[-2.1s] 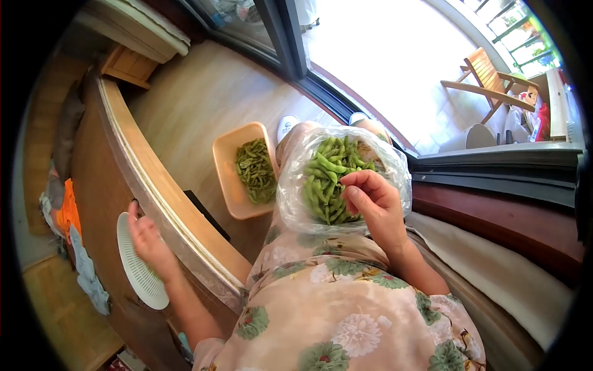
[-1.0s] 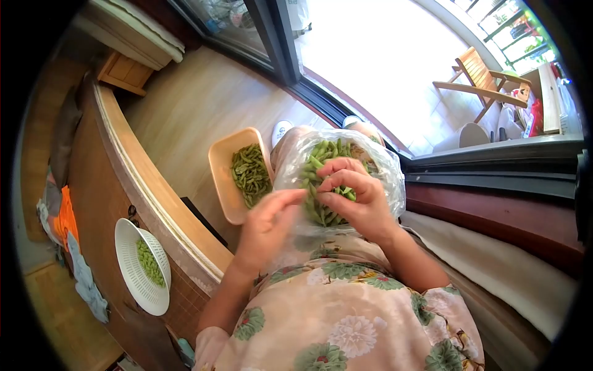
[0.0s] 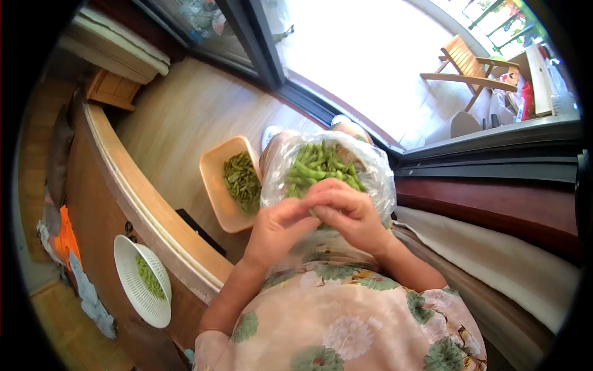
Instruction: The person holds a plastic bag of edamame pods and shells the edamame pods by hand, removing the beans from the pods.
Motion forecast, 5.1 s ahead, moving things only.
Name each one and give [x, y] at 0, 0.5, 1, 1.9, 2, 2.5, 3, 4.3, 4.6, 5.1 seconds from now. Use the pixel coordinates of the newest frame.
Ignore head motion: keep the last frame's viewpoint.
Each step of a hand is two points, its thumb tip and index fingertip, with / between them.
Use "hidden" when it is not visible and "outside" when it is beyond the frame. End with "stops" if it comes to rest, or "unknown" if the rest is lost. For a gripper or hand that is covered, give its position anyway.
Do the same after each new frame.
green edamame pod: [312, 212] [312, 213] [312, 214] [317, 223] [317, 225] [319, 226] [315, 226] [309, 208] [311, 209] [314, 211]
left hand: [315, 222]/[317, 208] [300, 218]/[310, 215] [306, 214]/[309, 230] [315, 221]/[312, 224] [315, 223]/[309, 227] [317, 227]/[309, 227] [315, 220]/[308, 223] [303, 208]/[312, 200] [303, 211]/[318, 198] [302, 214]/[316, 199]
right hand: [319, 211]/[307, 206] [316, 221]/[304, 214] [321, 221]/[319, 211] [321, 219]/[319, 214] [323, 221]/[322, 216] [327, 225]/[324, 220] [321, 217]/[321, 213] [316, 213]/[321, 209] stops

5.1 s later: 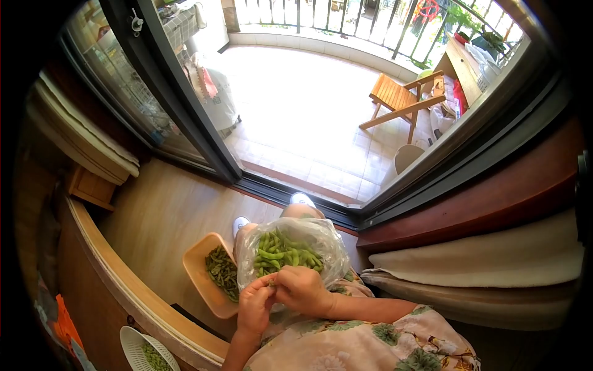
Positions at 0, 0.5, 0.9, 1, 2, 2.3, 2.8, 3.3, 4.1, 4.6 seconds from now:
green edamame pod: hidden hidden hidden hidden hidden hidden hidden hidden [253, 277] [275, 283]
left hand: [270, 289]/[278, 275] [267, 287]/[278, 284] [270, 286]/[279, 287] [269, 290]/[277, 285] [204, 298]/[210, 291] [151, 331]/[147, 321] [133, 359]/[127, 351] [258, 289]/[259, 280] [247, 281]/[248, 278] [259, 290]/[265, 285]
right hand: [279, 286]/[282, 284] [288, 279]/[286, 277] [283, 280]/[281, 283] [281, 281]/[279, 284] [275, 288]/[271, 288] [274, 287]/[270, 288] [280, 282]/[277, 282] [291, 271]/[288, 271] [292, 272]/[288, 270] [283, 284]/[280, 279]

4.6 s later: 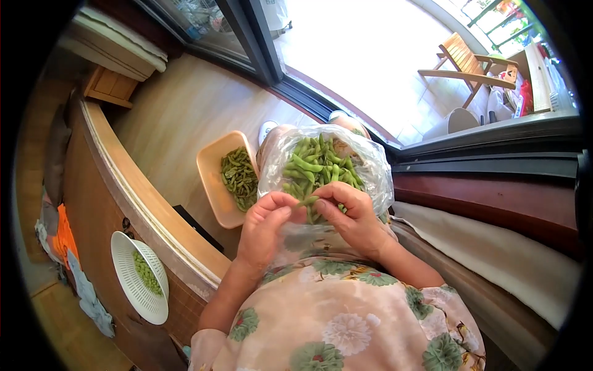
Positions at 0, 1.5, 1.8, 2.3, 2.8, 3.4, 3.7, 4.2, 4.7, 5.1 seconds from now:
green edamame pod: [309, 201] [313, 209] [311, 210] [307, 209] [303, 208] [303, 208] [303, 209] [305, 209] [209, 183] hidden
left hand: [285, 206]/[294, 201] [306, 217]/[308, 205] [306, 217]/[305, 208] [297, 210]/[300, 207] [297, 215]/[301, 210] [298, 214]/[297, 206] [296, 213]/[297, 207] [296, 211]/[297, 209] [213, 193]/[205, 181] [271, 216]/[280, 214]
right hand: [319, 205]/[317, 197] [321, 213]/[322, 216] [319, 213]/[320, 216] [315, 213]/[318, 211] [310, 213]/[311, 203] [311, 212]/[312, 203] [309, 214]/[311, 205] [312, 210]/[311, 202] [312, 210]/[312, 202] [304, 219]/[301, 213]

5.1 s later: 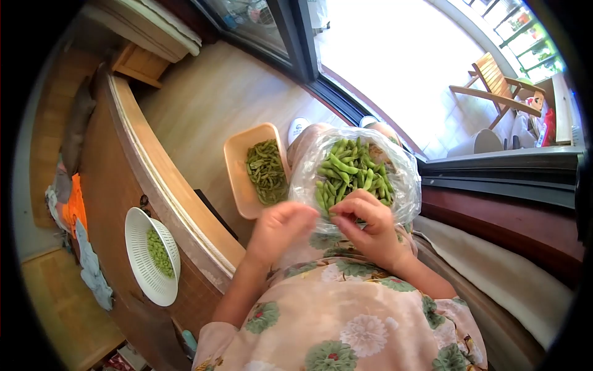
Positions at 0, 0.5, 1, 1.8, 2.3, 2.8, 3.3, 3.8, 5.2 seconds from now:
green edamame pod: hidden hidden hidden [338, 186] [345, 203] [344, 208] [343, 207] [334, 206] [334, 204]
left hand: [305, 211]/[313, 210] [292, 212]/[302, 214] [138, 250]/[139, 241] [319, 198]/[328, 178] [340, 214]/[339, 201] [340, 218]/[337, 211] [341, 218]/[331, 215] [331, 214]/[320, 214] [326, 200]/[335, 219]
right hand: [338, 219]/[338, 212] [348, 216]/[343, 207] [373, 184]/[371, 177] [357, 194]/[356, 185] [351, 210]/[347, 201] [352, 215]/[348, 212] [351, 214]/[347, 210] [343, 209]/[337, 204] [345, 208]/[341, 206]

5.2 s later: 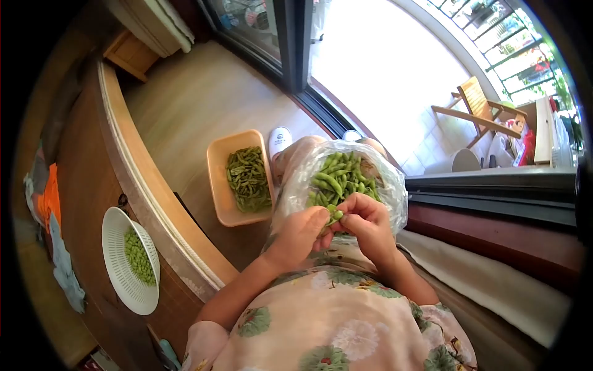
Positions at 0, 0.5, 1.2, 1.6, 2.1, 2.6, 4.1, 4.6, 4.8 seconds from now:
green edamame pod: [334, 215] [338, 214] [339, 218] [332, 202] [332, 205] [321, 206] [350, 207] stops
left hand: [326, 211]/[332, 230] [330, 214]/[329, 224] [335, 219]/[327, 237] [325, 206]/[331, 213] [326, 207]/[331, 218] [311, 196]/[329, 202] [342, 221]/[344, 219] [340, 225]/[339, 222] [340, 225]/[336, 222]
right hand: [345, 219]/[342, 218] [345, 222]/[346, 215] [340, 226]/[347, 222] [366, 200]/[357, 198] [357, 248]/[357, 242] [352, 237]/[351, 225] [355, 210]/[351, 203] [351, 220]/[350, 216] [349, 221]/[348, 217]

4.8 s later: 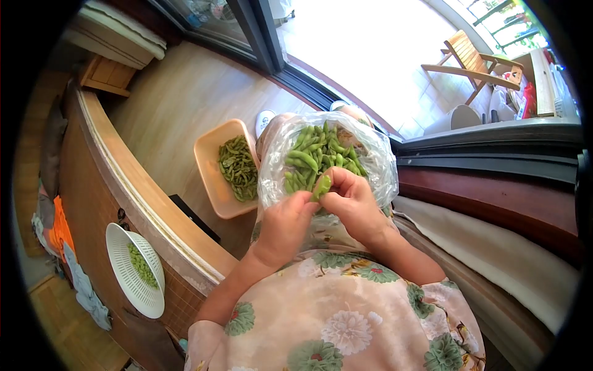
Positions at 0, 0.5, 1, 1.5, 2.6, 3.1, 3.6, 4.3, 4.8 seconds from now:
green edamame pod: [322, 187] [323, 189] [325, 185] [323, 186] [321, 189] [324, 181] [280, 173] hidden hidden
left hand: [314, 205]/[311, 201] [305, 192]/[318, 206] [309, 196]/[313, 204] [305, 192]/[314, 204] [302, 188]/[317, 197] [310, 199]/[322, 200] [208, 208]/[203, 182] [117, 275]/[117, 268] [112, 267]/[109, 258]
right hand: [323, 199]/[321, 195] [326, 199]/[322, 193] [323, 196]/[321, 192] [317, 195]/[317, 190] [316, 199]/[319, 193] [320, 185]/[316, 180] [280, 183]/[266, 173] [261, 205]/[250, 201] [291, 190]/[279, 185]

